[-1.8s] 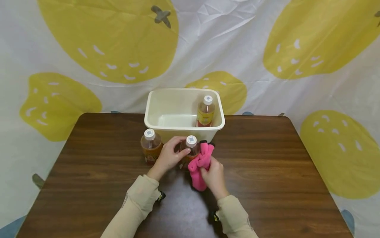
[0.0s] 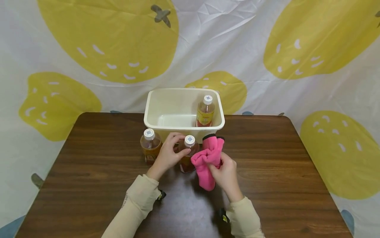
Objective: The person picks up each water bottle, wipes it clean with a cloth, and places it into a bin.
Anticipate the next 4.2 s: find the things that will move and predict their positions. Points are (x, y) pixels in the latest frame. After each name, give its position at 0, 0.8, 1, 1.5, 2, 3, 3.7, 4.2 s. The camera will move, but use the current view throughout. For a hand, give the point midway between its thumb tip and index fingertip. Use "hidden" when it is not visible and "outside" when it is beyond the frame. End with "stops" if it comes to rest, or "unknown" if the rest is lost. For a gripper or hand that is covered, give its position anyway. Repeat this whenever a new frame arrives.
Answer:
pink cloth with black trim: (207, 161) (198, 155) (197, 155) (198, 167) (197, 172) (198, 163) (196, 169) (198, 157)
right hand: (210, 158) (199, 149) (200, 149) (202, 162) (201, 166) (203, 160) (200, 162) (200, 150)

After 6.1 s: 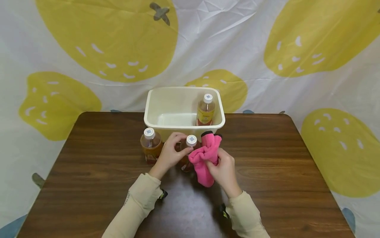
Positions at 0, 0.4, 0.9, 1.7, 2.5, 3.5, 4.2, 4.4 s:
pink cloth with black trim: (205, 159) (200, 152) (198, 152) (198, 170) (197, 151) (199, 170) (197, 153) (197, 152)
right hand: (207, 154) (202, 147) (201, 147) (202, 165) (199, 146) (203, 166) (200, 148) (201, 147)

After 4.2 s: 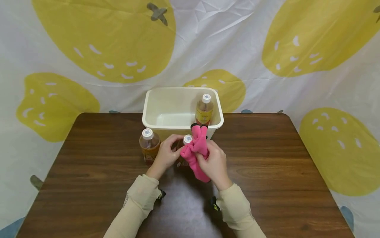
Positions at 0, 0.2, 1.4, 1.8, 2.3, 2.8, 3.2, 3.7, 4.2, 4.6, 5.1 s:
pink cloth with black trim: (196, 153) (196, 153) (198, 166) (195, 153) (206, 155) (238, 163) (241, 170) (237, 170) (243, 166) stops
right hand: (199, 148) (199, 147) (201, 160) (200, 150) (211, 152) (243, 162) (245, 167) (238, 166) (239, 162) (240, 162) (243, 153)

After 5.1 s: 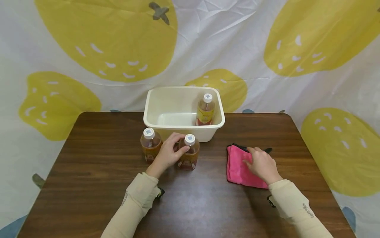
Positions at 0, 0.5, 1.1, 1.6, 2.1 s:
right hand: (244, 153) (233, 131) (219, 125) stops

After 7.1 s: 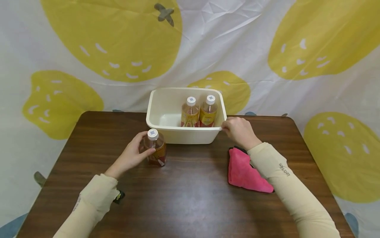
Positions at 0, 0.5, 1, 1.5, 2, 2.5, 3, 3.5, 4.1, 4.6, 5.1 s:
pink cloth with black trim: (248, 171) (248, 171) (248, 171) (248, 171) (249, 169) (249, 170) (245, 172) (240, 173) (225, 164) (190, 158) (168, 150)
right hand: (222, 129) (222, 129) (243, 141) (242, 165) (240, 165) (239, 165) (237, 166) (238, 167) (227, 158) (193, 153) (171, 146)

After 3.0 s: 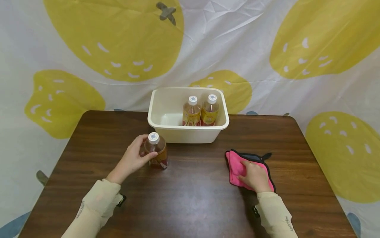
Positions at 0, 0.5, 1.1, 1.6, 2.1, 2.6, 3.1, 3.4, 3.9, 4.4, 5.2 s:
pink cloth with black trim: (247, 171) (241, 172) (227, 164) (191, 157) (169, 149) (163, 149) (163, 151) (165, 154) (168, 167) (165, 157) (165, 157)
right hand: (239, 166) (239, 166) (229, 157) (194, 152) (173, 146) (167, 142) (167, 147) (169, 150) (173, 163) (168, 150) (170, 154)

